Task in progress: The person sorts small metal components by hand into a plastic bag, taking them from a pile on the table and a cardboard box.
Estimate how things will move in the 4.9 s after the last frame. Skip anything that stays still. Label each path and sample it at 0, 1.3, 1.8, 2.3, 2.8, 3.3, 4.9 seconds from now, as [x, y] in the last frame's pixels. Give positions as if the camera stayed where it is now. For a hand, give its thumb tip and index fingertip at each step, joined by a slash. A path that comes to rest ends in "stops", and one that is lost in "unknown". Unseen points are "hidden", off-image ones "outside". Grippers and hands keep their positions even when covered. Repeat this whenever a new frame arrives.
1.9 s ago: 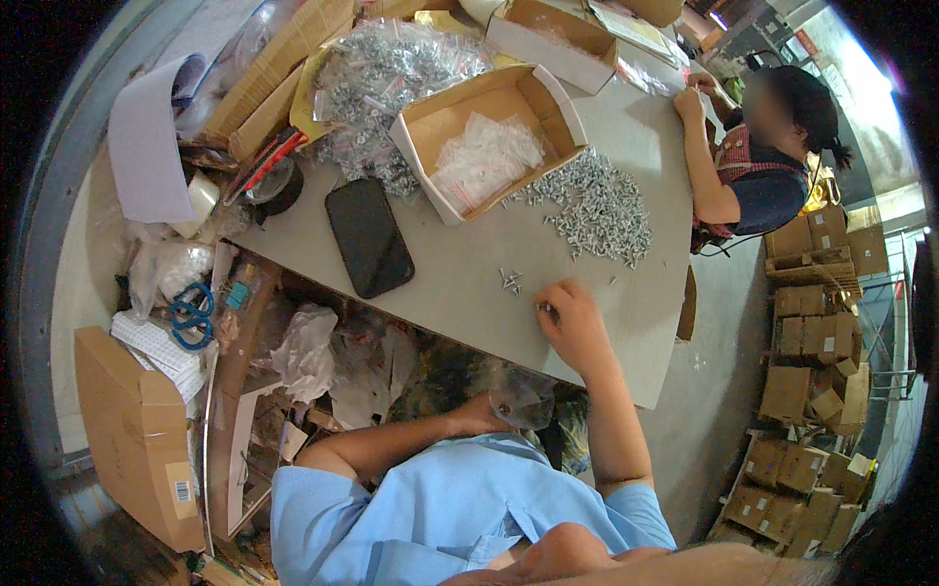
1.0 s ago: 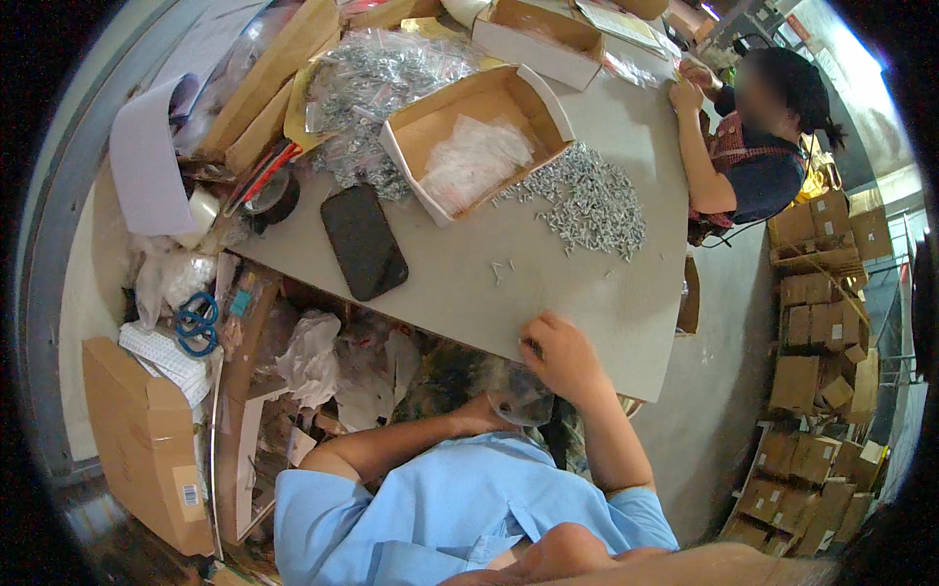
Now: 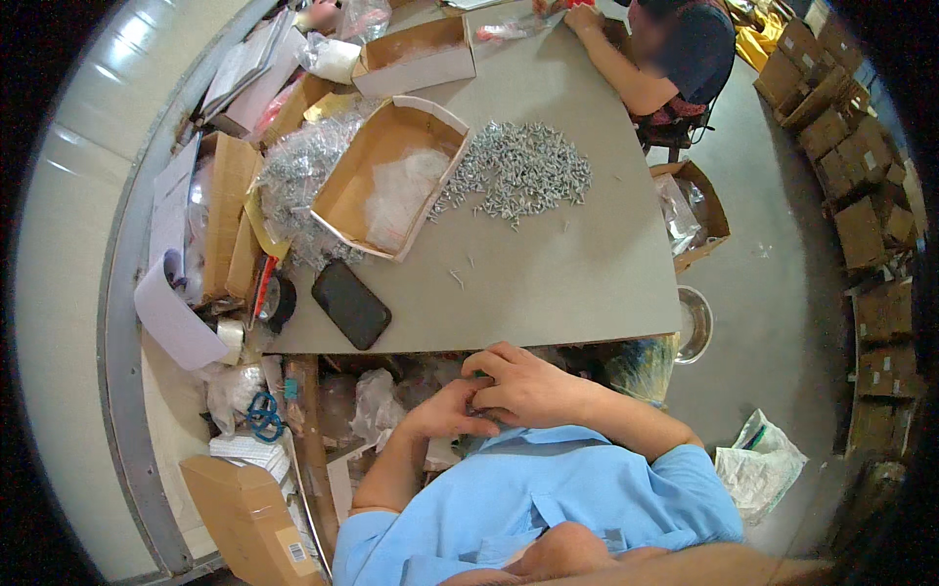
small clear plastic bag: hidden hidden [397, 199] [377, 189] [444, 363] [484, 398] hidden
handful of silver screws: hidden hidden hidden hidden hidden [528, 157] [504, 286]
left hand: [498, 432]/[506, 397] [317, 199]/[317, 193] [397, 197]/[391, 197] [373, 185]/[373, 181] [447, 353]/[447, 353] [491, 400]/[491, 393] [562, 411]/[556, 390]
right hand: [496, 412]/[482, 401] [554, 337]/[558, 331] [557, 340]/[561, 334] [549, 313]/[550, 283] [521, 191]/[542, 148] [511, 168]/[517, 144] [582, 294]/[563, 258]

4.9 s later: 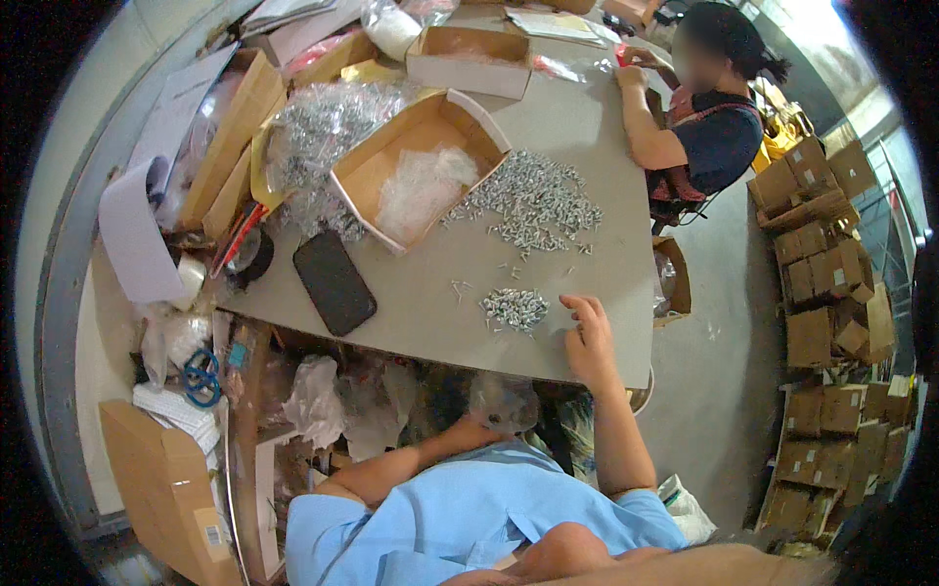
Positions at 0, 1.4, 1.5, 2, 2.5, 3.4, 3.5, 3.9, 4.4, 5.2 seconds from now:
right hand: [567, 334]/[560, 297] [554, 359]/[555, 340] [556, 358]/[556, 341] [532, 387]/[531, 374] [530, 374]/[530, 362] [514, 354]/[520, 324] [506, 351]/[510, 316] [527, 367]/[531, 334] [533, 350]/[536, 328] [525, 355]/[529, 342]

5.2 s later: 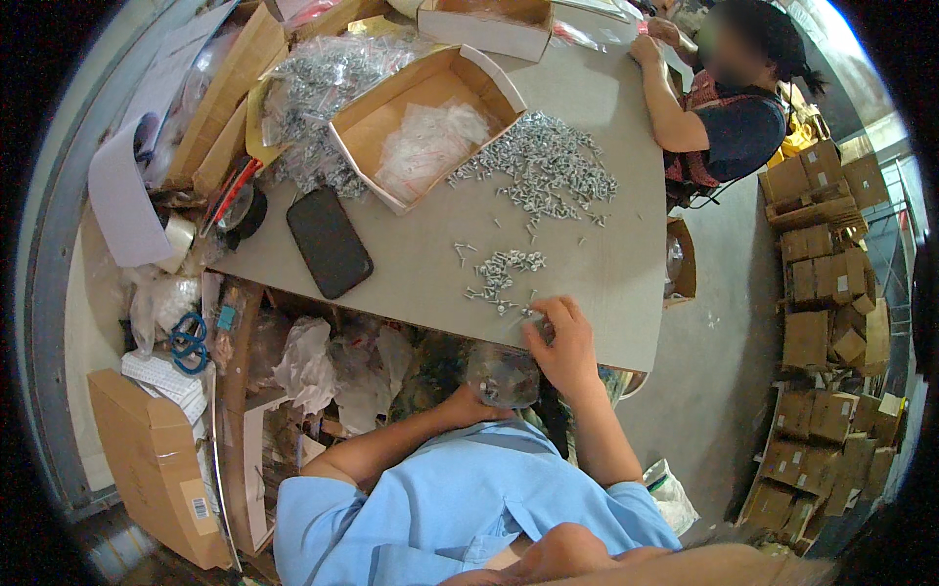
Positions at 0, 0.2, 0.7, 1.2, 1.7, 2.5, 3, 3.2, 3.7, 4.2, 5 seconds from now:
small clear plastic bag: hidden hidden [485, 401] [444, 377] [489, 371] hidden hidden hidden hidden hidden hidden
small clear plastic bag: hidden hidden hidden hidden hidden hidden [428, 144] [416, 137] [415, 215] [421, 352] [450, 391]
left hand: [513, 416]/[507, 390] [513, 415]/[506, 391] [505, 405]/[507, 379] [458, 406]/[458, 379] [482, 378]/[479, 359] [370, 131]/[368, 131] [421, 147]/[415, 138] [419, 137]/[407, 131] [423, 219]/[419, 219] [428, 345]/[430, 340] [452, 394]/[445, 392]
right hand: [529, 329]/[534, 315] [527, 319]/[531, 305] [521, 360]/[521, 350] [486, 392]/[480, 379] [498, 383]/[501, 370] [548, 340]/[556, 338] [549, 335]/[557, 334] [547, 339]/[553, 335] [545, 328]/[551, 309] [514, 319]/[516, 297] [524, 311]/[528, 300]

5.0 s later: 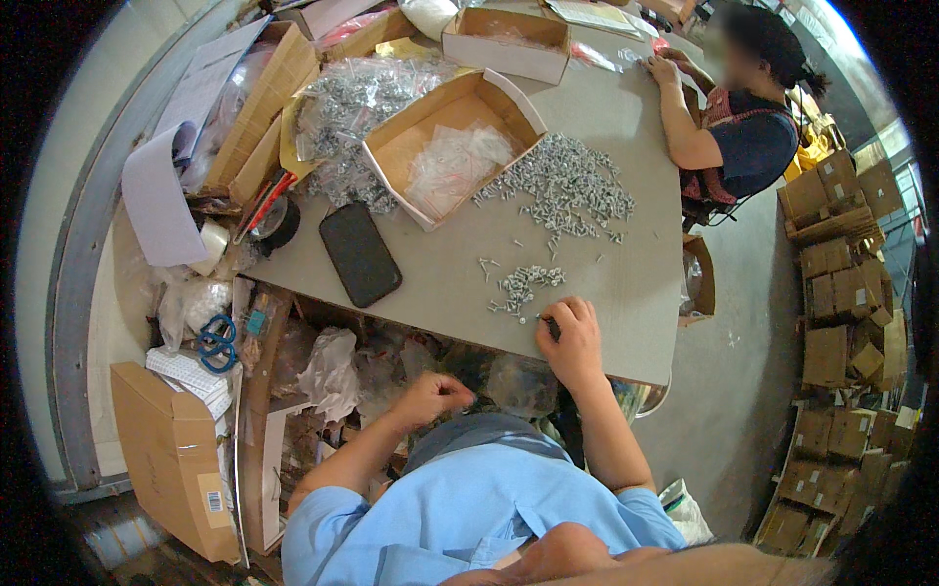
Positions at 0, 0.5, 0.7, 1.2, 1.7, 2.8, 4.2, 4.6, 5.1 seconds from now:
small clear plastic bag: [471, 401] hidden hidden hidden hidden hidden hidden hidden [500, 403]
left hand: [472, 404]/[466, 403] [515, 422]/[517, 407] [508, 423]/[509, 410] [527, 425]/[532, 398] [524, 424]/[524, 402] [528, 423]/[528, 401] [523, 427]/[526, 397] [520, 422]/[520, 395] [524, 407]/[523, 386]
right hand: [544, 325]/[547, 314] [549, 341]/[552, 333] [549, 342]/[552, 334] [531, 354]/[530, 341] [527, 334]/[531, 319] [528, 305]/[530, 292] [556, 318]/[554, 306] [560, 295]/[559, 283] [545, 369]/[545, 355]

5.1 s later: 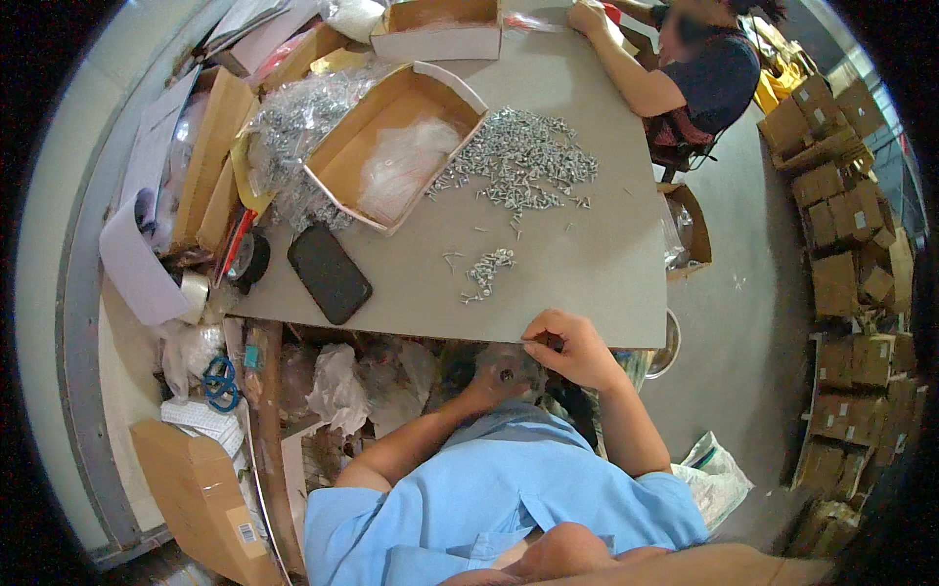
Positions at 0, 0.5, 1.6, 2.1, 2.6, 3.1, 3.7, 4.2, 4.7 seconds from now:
small clear plastic bag: [502, 390] [449, 403] [396, 251] hidden hidden hidden hidden hidden hidden
small clear plastic bag: hidden hidden hidden [393, 157] [390, 147] [431, 265] [457, 384] [492, 401] hidden
left hand: [526, 390]/[522, 369] [468, 431]/[479, 390] [368, 244]/[369, 246] [385, 169]/[382, 162] [389, 156]/[378, 138] [421, 260]/[430, 248] [459, 385]/[459, 386] [503, 413]/[500, 398] [533, 409]/[528, 379]
right hand: [531, 353]/[529, 338] [473, 416]/[464, 403] [535, 345]/[538, 340] [545, 329]/[552, 327] [544, 329]/[549, 323] [520, 274]/[503, 246] [546, 317]/[543, 278] [537, 322]/[534, 301] [526, 303]/[526, 279]

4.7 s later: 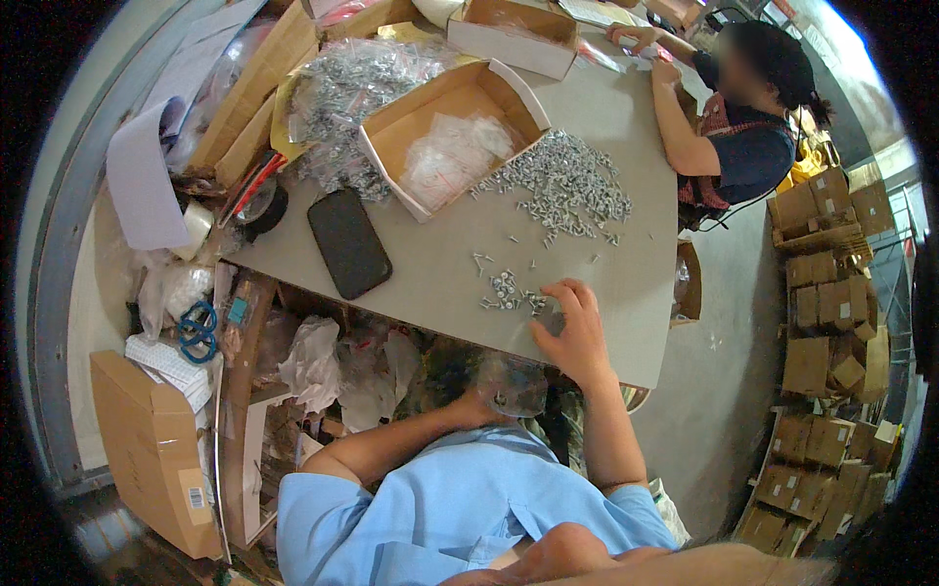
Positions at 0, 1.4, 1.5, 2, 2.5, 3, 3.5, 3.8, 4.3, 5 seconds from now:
small clear plastic bag: hidden hidden hidden hidden hidden hidden [491, 406] [458, 383] [498, 384] hidden
left hand: [513, 424]/[512, 394] [513, 423]/[514, 392] [512, 423]/[513, 395] [512, 424]/[512, 391] [518, 423]/[519, 395] [515, 419]/[516, 398] [513, 408]/[514, 389] [471, 407]/[470, 385] [492, 379]/[491, 366] [410, 177]/[404, 183]
right hand: [540, 321]/[545, 298] [533, 307]/[533, 290] [533, 323]/[534, 308] [515, 310]/[514, 296] [502, 334]/[507, 322] [506, 341]/[514, 334] [518, 364]/[523, 357] [498, 384]/[497, 374] [505, 391]/[512, 379] [544, 352]/[550, 349]

